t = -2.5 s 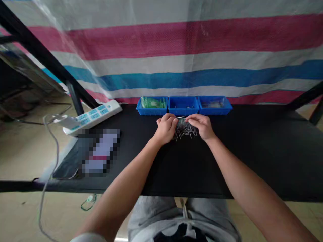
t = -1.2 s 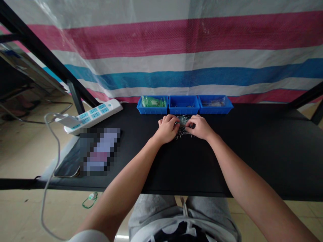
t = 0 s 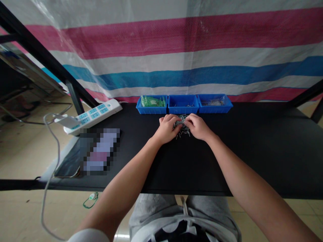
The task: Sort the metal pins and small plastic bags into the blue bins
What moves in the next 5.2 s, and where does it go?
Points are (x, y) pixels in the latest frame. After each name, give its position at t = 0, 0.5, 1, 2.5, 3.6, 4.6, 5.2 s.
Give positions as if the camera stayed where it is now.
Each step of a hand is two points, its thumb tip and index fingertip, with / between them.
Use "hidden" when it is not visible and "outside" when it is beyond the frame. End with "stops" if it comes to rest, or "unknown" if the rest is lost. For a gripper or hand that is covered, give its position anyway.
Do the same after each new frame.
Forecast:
silver metal pin: hidden hidden hidden hidden (182, 122) (186, 113) hidden
left hand: (181, 126)/(182, 122) (180, 121)/(179, 122) (180, 121)/(180, 123) (176, 126)/(180, 123) (182, 126)/(181, 123) (180, 120)/(175, 131) (181, 123)/(178, 127)
right hand: (183, 121)/(186, 125) (182, 122)/(184, 121) (184, 119)/(185, 124) (185, 128)/(186, 130) (184, 119)/(186, 122) (194, 120)/(190, 117) (197, 114)/(197, 104)

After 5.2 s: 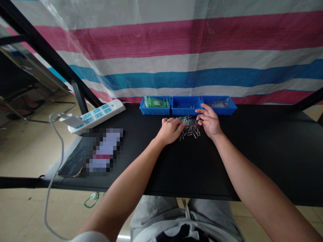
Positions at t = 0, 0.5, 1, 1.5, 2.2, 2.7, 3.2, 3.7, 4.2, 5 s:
left hand: (184, 124)/(181, 129) (182, 128)/(182, 127) (177, 128)/(184, 128) (178, 128)/(183, 126) (186, 126)/(184, 126) (183, 122)/(183, 124) (183, 122)/(182, 126) (183, 121)/(182, 118) (182, 124)/(182, 118) (175, 126)/(180, 124)
right hand: (201, 116)/(201, 105) (192, 124)/(191, 123) (185, 135)/(185, 133) (183, 131)/(183, 134) (190, 116)/(191, 118) (191, 118)/(193, 127) (195, 115)/(190, 121) (202, 112)/(194, 117) (202, 110)/(199, 103) (182, 137)/(185, 136)

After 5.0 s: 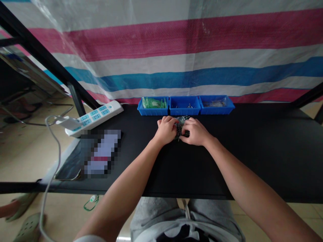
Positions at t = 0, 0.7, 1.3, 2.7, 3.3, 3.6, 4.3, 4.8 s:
left hand: (173, 126)/(179, 124) (170, 118)/(172, 115) (182, 123)/(180, 126) (179, 123)/(180, 126) (176, 124)/(178, 114) (175, 124)/(178, 118) (176, 125)/(179, 123) (177, 126)/(180, 123)
right hand: (181, 137)/(184, 136) (184, 127)/(185, 129) (185, 122)/(184, 117) (188, 121)/(188, 129) (195, 114)/(195, 106) (196, 113)/(197, 105) (184, 129)/(185, 129) (184, 130)/(185, 129)

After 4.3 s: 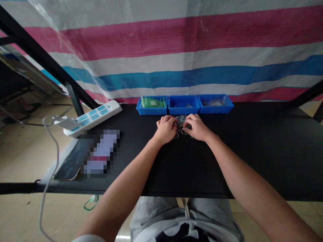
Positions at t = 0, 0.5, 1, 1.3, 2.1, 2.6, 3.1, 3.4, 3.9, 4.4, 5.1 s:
silver metal pin: hidden hidden hidden hidden (180, 122) (181, 121) (186, 118) (188, 117) (190, 119) (190, 119) hidden
left hand: (175, 125)/(178, 122) (176, 125)/(179, 122) (175, 125)/(179, 123) (174, 125)/(179, 122) (180, 121)/(181, 125) (181, 123)/(179, 125) (180, 124)/(180, 119) (182, 124)/(180, 124) (181, 121)/(180, 124) (182, 124)/(181, 128) (173, 125)/(179, 120)
right hand: (183, 128)/(184, 128) (183, 130)/(184, 129) (182, 132)/(181, 131) (182, 130)/(181, 131) (180, 129)/(180, 121) (184, 122)/(182, 122) (187, 116)/(188, 123) (188, 115)/(191, 126) (197, 113)/(190, 123) (200, 112)/(190, 125) (207, 105)/(196, 103)

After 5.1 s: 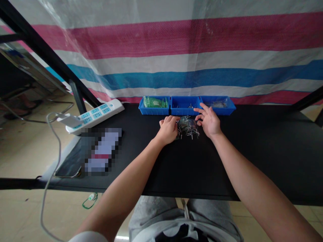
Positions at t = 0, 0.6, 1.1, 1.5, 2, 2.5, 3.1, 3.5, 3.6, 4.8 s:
left hand: (175, 125)/(181, 120) (173, 126)/(180, 120) (174, 127)/(181, 120) (177, 126)/(182, 122) (177, 122)/(180, 119) (185, 127)/(187, 123) (183, 122)/(183, 124) (182, 120)/(181, 124) (182, 121)/(181, 125) (173, 125)/(180, 124)
right hand: (210, 107)/(199, 104) (187, 127)/(185, 120) (183, 136)/(181, 135) (181, 139)/(179, 138) (182, 126)/(181, 128) (184, 123)/(189, 116) (187, 120)/(187, 123) (190, 118)/(189, 121) (190, 118)/(190, 123) (183, 131)/(182, 130)

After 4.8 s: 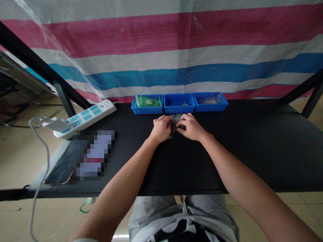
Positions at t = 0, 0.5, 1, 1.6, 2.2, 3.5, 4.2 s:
left hand: (167, 124)/(174, 122) (169, 125)/(175, 122) (171, 124)/(174, 120) (174, 124)/(176, 121) (178, 122)/(177, 124) (171, 121)/(172, 119) (175, 127)/(177, 118)
right hand: (177, 129)/(177, 128) (178, 130)/(178, 130) (178, 121)/(177, 122) (183, 114)/(184, 116) (180, 118)/(183, 119) (193, 114)/(194, 103) (182, 126)/(179, 118)

